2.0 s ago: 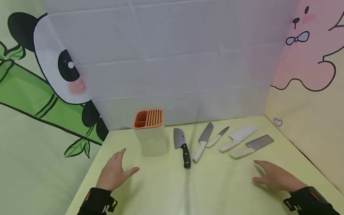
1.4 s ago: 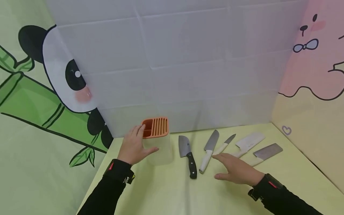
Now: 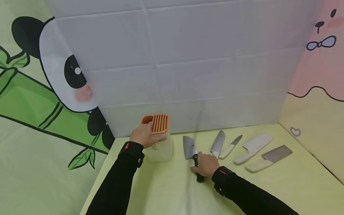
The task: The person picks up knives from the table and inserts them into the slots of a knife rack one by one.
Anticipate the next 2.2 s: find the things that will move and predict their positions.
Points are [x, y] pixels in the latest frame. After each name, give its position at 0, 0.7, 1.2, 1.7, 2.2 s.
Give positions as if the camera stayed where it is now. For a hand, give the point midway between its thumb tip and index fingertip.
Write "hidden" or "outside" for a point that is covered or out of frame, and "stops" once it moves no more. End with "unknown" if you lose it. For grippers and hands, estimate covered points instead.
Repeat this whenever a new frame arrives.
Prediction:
black-handled knife: [193, 155] [193, 155] [194, 154] [198, 153] [207, 148]
left hand: [155, 132] [153, 131] [152, 126] stops
right hand: [191, 165] [192, 163] [193, 160] [196, 162] [209, 160]

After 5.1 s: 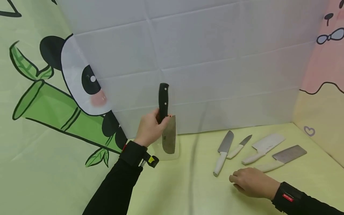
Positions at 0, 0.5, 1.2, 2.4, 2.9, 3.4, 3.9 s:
black-handled knife: [166, 119] [144, 103] [145, 105] [154, 113] [157, 114] stops
left hand: [162, 118] [138, 102] [139, 103] [152, 112] [155, 119] stops
right hand: [229, 184] [232, 191] [231, 193] [231, 191] [230, 190] stops

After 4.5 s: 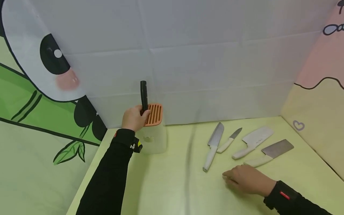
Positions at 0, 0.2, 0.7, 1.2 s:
small white-handled paring knife: [230, 140] [230, 140] [225, 145] [224, 145]
right hand: [221, 179] [220, 159] [222, 142] [223, 144]

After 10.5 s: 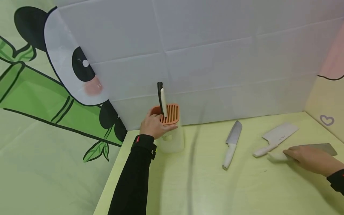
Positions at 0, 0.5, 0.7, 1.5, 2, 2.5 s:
rectangular steel cleaver with cream handle: [304, 150] [295, 145] [277, 143] [211, 93] [211, 75] [194, 48]
right hand: [280, 156] [278, 144] [270, 138] [229, 101] [220, 84] [198, 57]

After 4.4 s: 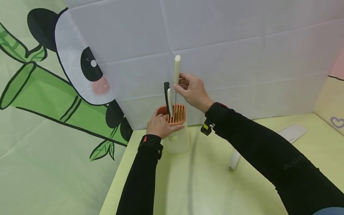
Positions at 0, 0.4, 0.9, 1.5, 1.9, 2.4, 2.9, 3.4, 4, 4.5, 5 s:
rectangular steel cleaver with cream handle: [176, 88] [174, 97] [174, 102] [175, 104] stops
right hand: [170, 82] [168, 89] [169, 95] [169, 100] [168, 101] [169, 102] [169, 102] [172, 99] [173, 100] [175, 102] [177, 103]

